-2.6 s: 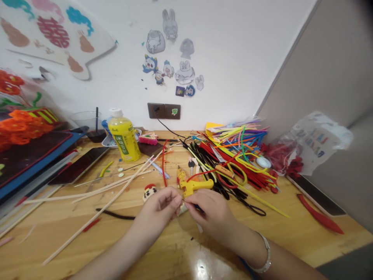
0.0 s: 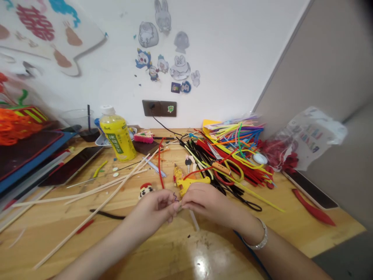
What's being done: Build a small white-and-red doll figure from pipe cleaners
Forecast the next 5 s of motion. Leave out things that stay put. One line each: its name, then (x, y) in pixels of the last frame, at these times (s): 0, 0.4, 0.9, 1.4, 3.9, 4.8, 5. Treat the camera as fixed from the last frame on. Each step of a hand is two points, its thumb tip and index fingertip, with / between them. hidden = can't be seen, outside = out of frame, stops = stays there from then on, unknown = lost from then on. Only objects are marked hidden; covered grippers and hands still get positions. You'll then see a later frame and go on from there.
blue pipe cleaner: hidden (192, 200) (196, 191) (181, 156) (188, 126) (216, 106) (207, 117)
red-handled scissors: (216, 153) (216, 153) (216, 153) (216, 153) (225, 154) stops
long red pipe cleaner: (209, 169) (209, 169) (209, 169) (209, 169) (259, 191) (269, 189) (272, 189)
left hand: (185, 204)/(177, 215) (178, 192)/(171, 205) (180, 213)/(166, 220) (170, 177)/(159, 192) (199, 142)/(198, 139) (202, 144)/(205, 131) (203, 143)/(204, 130)
right hand: (181, 206)/(183, 210) (181, 208)/(178, 208) (188, 195)/(186, 196) unknown

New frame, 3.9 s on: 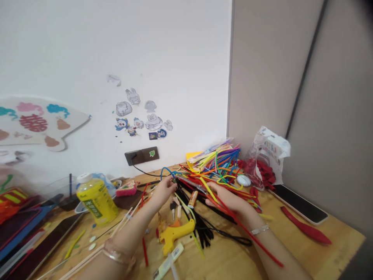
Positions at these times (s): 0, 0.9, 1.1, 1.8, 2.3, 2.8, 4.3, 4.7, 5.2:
blue pipe cleaner: (167, 170) (184, 149) (179, 159) (180, 153) (179, 160) (179, 175) (176, 179) stops
small zigzag wire piece: hidden hidden hidden hidden hidden hidden (162, 248) (159, 256) (161, 261)
red-handled scissors: (203, 191) (199, 192) (199, 191) (200, 191) (200, 192) (200, 196) (196, 190) stops
long red pipe cleaner: (240, 226) (246, 221) (248, 221) (249, 221) (248, 220) (247, 219) (202, 225) stops
left hand: (180, 182)/(180, 179) (179, 187)/(182, 171) (179, 185)/(181, 170) (185, 183)/(183, 170) (185, 186)/(181, 170) (185, 190)/(173, 173) (156, 255)/(162, 258) (155, 262)/(158, 266) (155, 272)/(163, 266)
right hand: (204, 200)/(202, 189) (206, 206)/(203, 200) (208, 203)/(205, 202) (207, 204)/(203, 200) (207, 206)/(205, 203) (206, 208)/(209, 208) (164, 248)/(166, 251) (159, 257)/(161, 262) (160, 260)/(164, 266)

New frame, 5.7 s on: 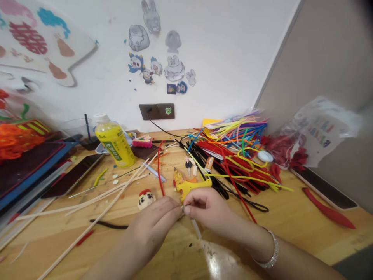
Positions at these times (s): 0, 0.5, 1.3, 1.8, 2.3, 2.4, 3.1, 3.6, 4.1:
small zigzag wire piece: (182, 207) (183, 206) (184, 204) (180, 202) (181, 204) (181, 204) (182, 216) (181, 205) (182, 206)
left hand: (176, 218)/(189, 215) (177, 210)/(183, 216) (177, 208)/(179, 217) (182, 204)/(180, 213) (186, 204)/(181, 213) (184, 204)/(180, 215) (186, 211)/(182, 223) (183, 206)/(180, 215) (183, 207)/(181, 218)
right hand: (183, 212)/(187, 216) (185, 207)/(185, 212) (188, 200)/(188, 208) (183, 200)/(184, 208) (185, 205)/(184, 209) (185, 207)/(183, 212) (187, 219)/(181, 223) (186, 206)/(185, 208) (182, 205)/(184, 212)

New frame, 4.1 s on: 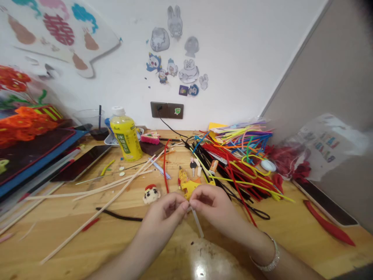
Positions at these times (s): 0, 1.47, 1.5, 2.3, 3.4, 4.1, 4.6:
white-and-red doll head: (151, 194) (152, 193) (152, 193) (184, 199) stops
small zigzag wire piece: (189, 203) (187, 195) (187, 194) (185, 192) stops
left hand: (191, 204)/(187, 214) (162, 185)/(159, 191) (157, 184)/(153, 188) (183, 210)/(189, 191) (183, 193)/(188, 192) (184, 192)/(186, 191) (181, 192)/(183, 190)
right hand: (189, 202)/(191, 209) (191, 197)/(194, 201) (191, 196)/(194, 201) (191, 191)/(192, 194) (190, 194)/(189, 197) (189, 193)/(189, 195) (187, 195)/(190, 190)

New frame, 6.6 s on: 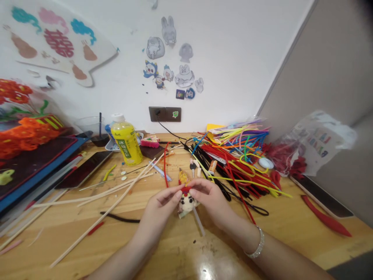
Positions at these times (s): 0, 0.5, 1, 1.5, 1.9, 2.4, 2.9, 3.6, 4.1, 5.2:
left hand: (184, 192)/(186, 188) (187, 193)/(187, 186) (190, 198)/(186, 187) (185, 192)/(186, 190) (185, 192)/(186, 189) (186, 193)/(186, 189) (184, 190)/(183, 182) (186, 189)/(184, 186) (184, 189)/(182, 187) (184, 192)/(182, 189)
right hand: (188, 192)/(188, 188) (190, 190)/(191, 190) (191, 192)/(192, 195) (189, 194)/(191, 198) (189, 194)/(191, 195) (188, 191)/(190, 195) (188, 189)/(190, 188) (189, 186)/(188, 185) (189, 189)/(189, 188) (189, 192)/(187, 195)

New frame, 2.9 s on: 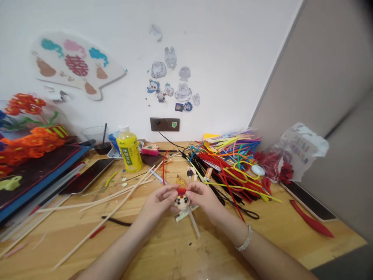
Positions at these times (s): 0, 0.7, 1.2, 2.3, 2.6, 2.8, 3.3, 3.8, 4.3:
white-and-red doll head: (182, 200) (183, 198) (182, 199) (180, 205) (180, 204) (181, 202) (185, 221) (182, 226) (155, 209)
small zigzag wire piece: (182, 193) (183, 190) (182, 191) (181, 196) (180, 195) (182, 194) (183, 194) (185, 191) (179, 205)
left hand: (182, 193)/(181, 187) (184, 192)/(181, 190) (182, 193)/(180, 191) (181, 195)/(180, 193) (182, 196)/(180, 193) (185, 198)/(181, 192) (183, 203)/(183, 198) (180, 233)/(191, 224) (147, 215)/(160, 209)
right hand: (185, 192)/(187, 192) (186, 190)/(186, 190) (186, 192)/(186, 193) (186, 195)/(184, 198) (187, 195)/(186, 196) (188, 194)/(188, 197) (187, 193)/(187, 196) (190, 190)/(191, 193) (184, 203)/(184, 207)

